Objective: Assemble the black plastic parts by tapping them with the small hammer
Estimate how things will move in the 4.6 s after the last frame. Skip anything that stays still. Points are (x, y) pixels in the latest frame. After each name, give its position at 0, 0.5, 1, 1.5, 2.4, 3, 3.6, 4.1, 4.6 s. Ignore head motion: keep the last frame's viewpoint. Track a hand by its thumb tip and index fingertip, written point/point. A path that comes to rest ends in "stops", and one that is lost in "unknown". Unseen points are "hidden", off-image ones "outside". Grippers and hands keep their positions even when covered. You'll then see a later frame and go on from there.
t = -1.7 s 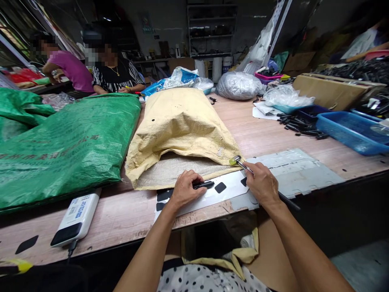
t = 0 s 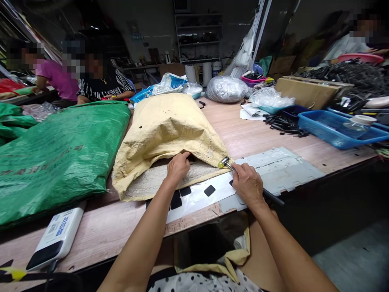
small hammer with yellow tip: (232, 168) (231, 168) (233, 169) (207, 190) (223, 177) (233, 166) stops
black plastic pen-shaped part: hidden (192, 172) (194, 188) (192, 188) (193, 189) (193, 187) (194, 187) (222, 256) hidden
left hand: (186, 160)/(192, 156) (195, 175)/(196, 173) (196, 191)/(194, 188) (195, 192)/(193, 188) (192, 193)/(194, 188) (193, 189)/(194, 189) (191, 184)/(190, 195) (216, 256)/(218, 260) (211, 253)/(211, 239)
right hand: (236, 172)/(233, 166) (236, 172)/(232, 165) (237, 172)/(233, 165) (213, 192)/(202, 183) (227, 181)/(220, 172) (237, 169)/(234, 164) stops

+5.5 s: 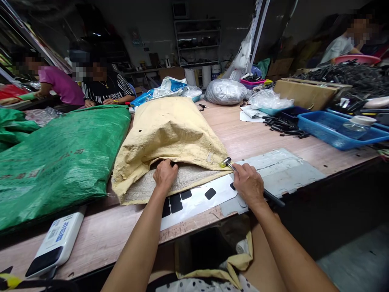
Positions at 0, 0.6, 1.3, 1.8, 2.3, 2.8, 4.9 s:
small hammer with yellow tip: (232, 168) (232, 168) (208, 192) (210, 194) (231, 170) stops
black plastic pen-shaped part: (172, 164) (196, 190) (193, 192) (192, 192) (193, 192) (194, 193) hidden
left hand: (175, 164)/(174, 166) (197, 194)/(195, 190) (193, 196)/(193, 192) stops
right hand: (237, 172)/(233, 166) (237, 172)/(234, 165) (213, 196)/(202, 185) (219, 197)/(207, 185) (234, 172)/(230, 167) stops

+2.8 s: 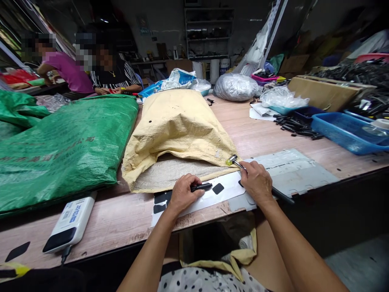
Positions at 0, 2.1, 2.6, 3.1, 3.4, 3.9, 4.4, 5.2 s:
small hammer with yellow tip: (239, 166) (239, 166) (238, 166) (239, 166) (239, 166) (239, 166) (239, 166) (232, 178)
black plastic pen-shaped part: hidden hidden hidden hidden hidden hidden (191, 173) (201, 187)
bunch of black plastic parts: hidden hidden hidden (200, 168) (190, 168) stops
right hand: (243, 169)/(240, 164) (243, 169)/(240, 163) (242, 169)/(239, 163) (242, 169)/(239, 164) (242, 169)/(240, 164) (242, 169)/(240, 164) (242, 169)/(240, 164) (235, 182)/(227, 171)

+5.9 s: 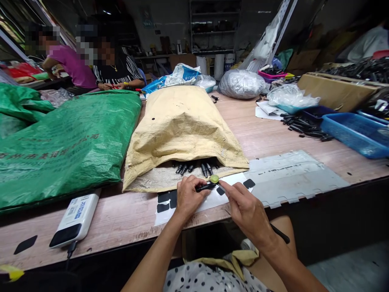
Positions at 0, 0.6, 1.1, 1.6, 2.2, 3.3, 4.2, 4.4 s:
small hammer with yellow tip: (224, 190) (248, 172) (247, 170) (247, 170) (247, 170) (253, 169) (227, 186) (223, 190)
black plastic pen-shaped part: (205, 187) (205, 188) (205, 188) (228, 250) hidden hidden hidden hidden
left hand: (207, 191)/(207, 186) (206, 192)/(206, 186) (207, 192)/(207, 186) (229, 258)/(232, 251) (224, 200)/(225, 202) (206, 191)/(205, 186) stops
right hand: (232, 196)/(219, 181) (251, 175)/(246, 168) (251, 174)/(248, 167) (251, 174)/(248, 167) (252, 174)/(248, 167) (255, 172)/(250, 161) (229, 191)/(220, 176) (230, 193)/(218, 179)

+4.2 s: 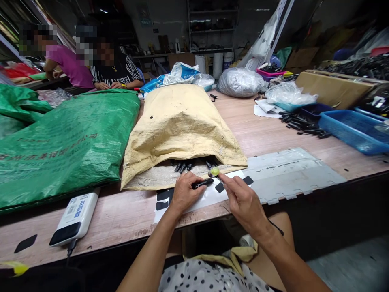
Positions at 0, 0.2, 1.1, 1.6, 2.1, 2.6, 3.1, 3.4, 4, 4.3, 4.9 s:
small hammer with yellow tip: (225, 183) (221, 187) (245, 169) (245, 168) (244, 168) (245, 169) (246, 169) (250, 166) (218, 190) (225, 185) (247, 168)
black plastic pen-shaped part: (202, 183) (200, 184) (203, 184) (234, 257) hidden hidden hidden hidden hidden hidden hidden
left hand: (204, 187)/(205, 182) (204, 186)/(205, 182) (204, 187)/(203, 183) (234, 269)/(236, 259) (223, 254)/(223, 247) (211, 162)/(205, 160) (203, 186)/(206, 182) stops
right hand: (228, 188)/(218, 174) (228, 190)/(217, 176) (249, 172)/(246, 165) (249, 172)/(246, 165) (250, 173)/(246, 165) (250, 172)/(246, 165) (249, 172)/(246, 166) (252, 170)/(247, 161) (224, 191)/(212, 180) (229, 188)/(219, 176) (250, 169)/(246, 164)

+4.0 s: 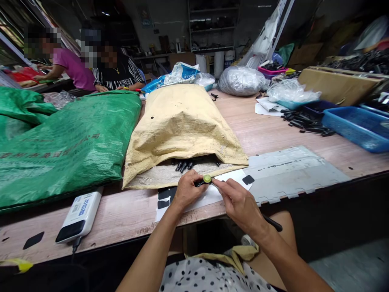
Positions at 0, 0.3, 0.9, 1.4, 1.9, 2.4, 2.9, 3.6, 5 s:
small hammer with yellow tip: (219, 188) (226, 184) (249, 166) (247, 165) (247, 165) (246, 165) (247, 165) (247, 165) (227, 182)
black plastic pen-shaped part: (201, 182) (204, 181) (205, 181) (205, 182) (236, 253) hidden hidden hidden hidden
left hand: (206, 184)/(208, 183) (206, 184)/(208, 180) (205, 186)/(207, 180) (205, 186)/(206, 181) (235, 258)/(236, 250) (226, 255)/(226, 241) (199, 161)/(198, 153) (205, 185)/(207, 180) (205, 185)/(206, 182)
right hand: (224, 190)/(213, 179) (230, 186)/(220, 174) (251, 168)/(247, 163) (251, 169)/(248, 162) (251, 169)/(247, 162) (250, 169)/(247, 162) (250, 168)/(247, 163) (251, 169)/(248, 163) (231, 186)/(221, 174)

